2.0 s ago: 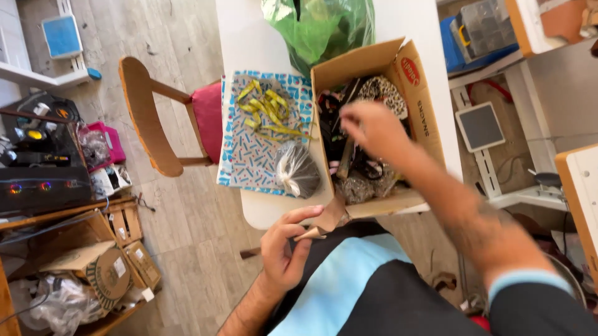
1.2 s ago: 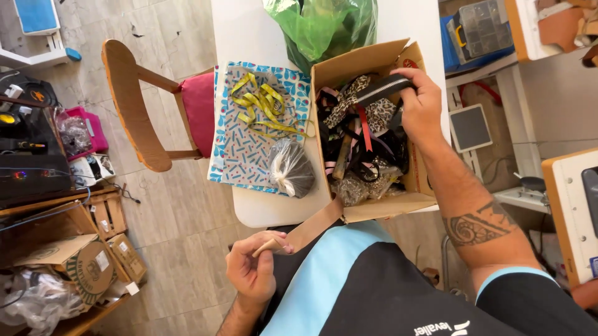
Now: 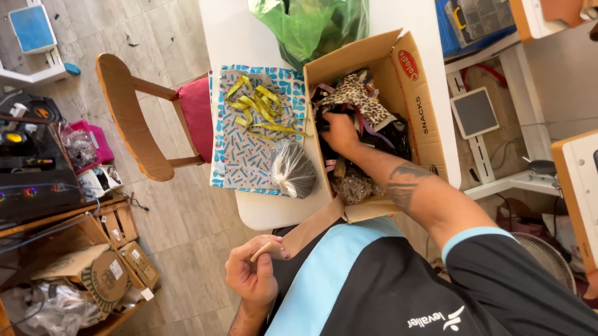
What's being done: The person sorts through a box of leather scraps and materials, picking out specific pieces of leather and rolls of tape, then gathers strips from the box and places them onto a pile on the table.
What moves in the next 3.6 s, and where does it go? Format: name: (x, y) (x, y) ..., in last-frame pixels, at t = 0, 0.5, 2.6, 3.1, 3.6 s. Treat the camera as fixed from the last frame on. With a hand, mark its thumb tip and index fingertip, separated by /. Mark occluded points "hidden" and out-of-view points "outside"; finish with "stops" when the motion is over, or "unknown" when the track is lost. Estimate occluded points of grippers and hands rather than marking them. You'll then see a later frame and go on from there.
tan leather strip: (305, 231) (302, 232) (305, 235) (299, 227) (304, 195)
short black zipper piece: (393, 75) (412, 86) hidden hidden hidden
long black webbing strap: (336, 117) (387, 101) (269, 106) (266, 112) (263, 116)
left hand: (263, 250)/(264, 249) (269, 248)/(271, 244) (279, 255)/(277, 249) (289, 203)/(283, 210) (303, 187)/(299, 188)
right hand: (326, 132)/(325, 117) (400, 98)/(408, 96) (325, 75)/(324, 76) unknown

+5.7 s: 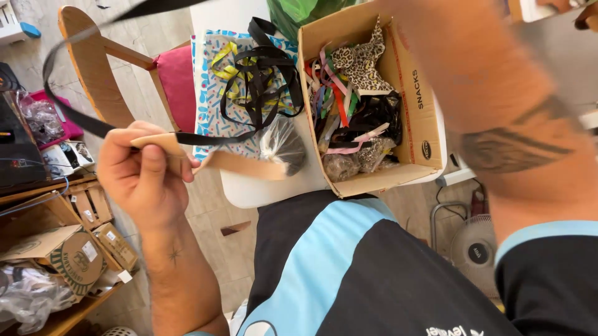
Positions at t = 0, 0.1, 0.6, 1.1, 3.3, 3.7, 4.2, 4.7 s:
tan leather strip: (213, 159) (212, 159) (273, 163) (269, 163) (272, 157) (270, 166) (272, 177) (317, 197)
short black zipper piece: hidden hidden hidden (367, 43) (305, 8) (369, 77) (423, 137) (294, 176)
long black webbing strap: (252, 79) (256, 77) (231, 123) stops
black plastic bag: (376, 116) (376, 116) (381, 108) (363, 99) (178, 63) (271, 84) (256, 77) (256, 77)
leopard print fabric piece: (363, 63) (363, 63) (363, 63) (356, 66) (286, 40) (295, 104) (287, 74) (287, 74)
left hand: (148, 147)/(150, 144) (195, 133)/(192, 135) (270, 154)/(264, 160) (276, 159)/(268, 163) (269, 180)/(259, 187) (258, 193)/(244, 200) (262, 184)/(264, 182) (307, 187)/(315, 191)
right hand: (230, 5)/(259, 26) (252, 15)/(274, 36) (355, 135)/(357, 123) (388, 82)/(387, 74) (288, 22)/(269, 16) (272, 61)/(269, 21) (418, 132)/(416, 119) (330, 221)/(338, 207)

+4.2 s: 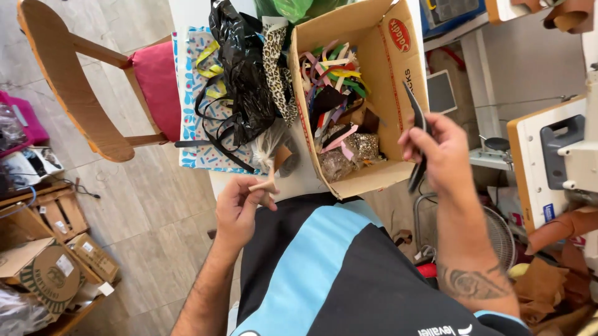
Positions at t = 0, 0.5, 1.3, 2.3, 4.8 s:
tan leather strip: (270, 179) (319, 198) (269, 209) (300, 206) outside
short black zipper piece: (418, 135) (294, 177) (246, 191) (278, 182) outside
bunch of brown leather strips: (367, 121) (367, 121) (361, 114) hidden outside
left hand: (261, 187)/(263, 185) (309, 189)/(317, 192) (264, 208)/(271, 208) (296, 201)/(300, 197) outside
right hand: (413, 131)/(410, 118) (331, 221)/(336, 206) (379, 121)/(387, 131) unknown

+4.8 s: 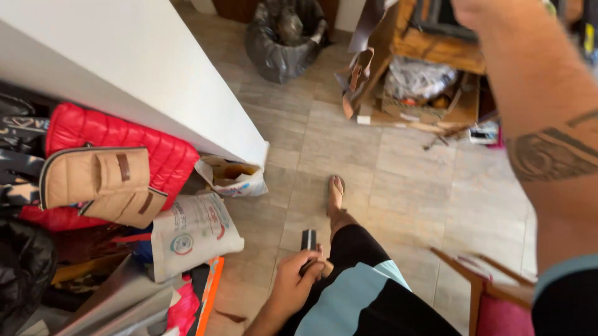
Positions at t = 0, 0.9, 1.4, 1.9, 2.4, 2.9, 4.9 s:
tan leather strip: (323, 268) (283, 130) (349, 182) (485, 256) (555, 318) outside hidden
short black zipper piece: (308, 245) (255, 141) (345, 210) (475, 278) (551, 335) outside hidden
bunch of brown leather strips: (362, 61) (282, 16) hidden hidden hidden hidden hidden
left hand: (320, 263)/(325, 264) (273, 132)/(279, 133) (348, 185)/(346, 183) (473, 255)/(470, 255) (546, 323)/(547, 306) outside unknown
right hand: outside (310, 97)/(307, 95) (351, 177)/(339, 187) (485, 266)/(480, 270) (554, 329)/(555, 335) outside unknown

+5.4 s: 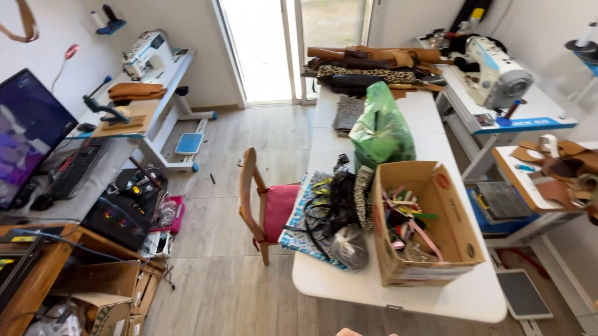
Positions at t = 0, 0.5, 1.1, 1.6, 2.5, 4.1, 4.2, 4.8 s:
tan leather strip: hidden (301, 305) (314, 284) (311, 267) (309, 270) (331, 278) (331, 278) (334, 282)
short black zipper piece: hidden (291, 291) (300, 269) (298, 263) (297, 254) (322, 258) (322, 259) (326, 260)

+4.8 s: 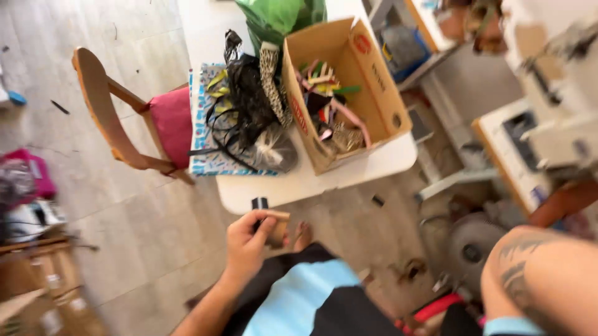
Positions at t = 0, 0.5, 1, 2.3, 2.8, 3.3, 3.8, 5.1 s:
tan leather strip: (277, 227) (276, 209) (286, 205) (304, 227) (300, 211) (295, 213) (294, 217) (295, 226)
short black zipper piece: (260, 205) (255, 190) (272, 191) (302, 203) (290, 197) (285, 200) (284, 197) (286, 208)
left hand: (276, 211)/(280, 216) (271, 200)/(275, 200) (282, 197)/(289, 207) (312, 218)/(312, 229) (305, 204)/(310, 216) (300, 206)/(306, 214) (296, 208)/(304, 210) (295, 221)/(300, 228)

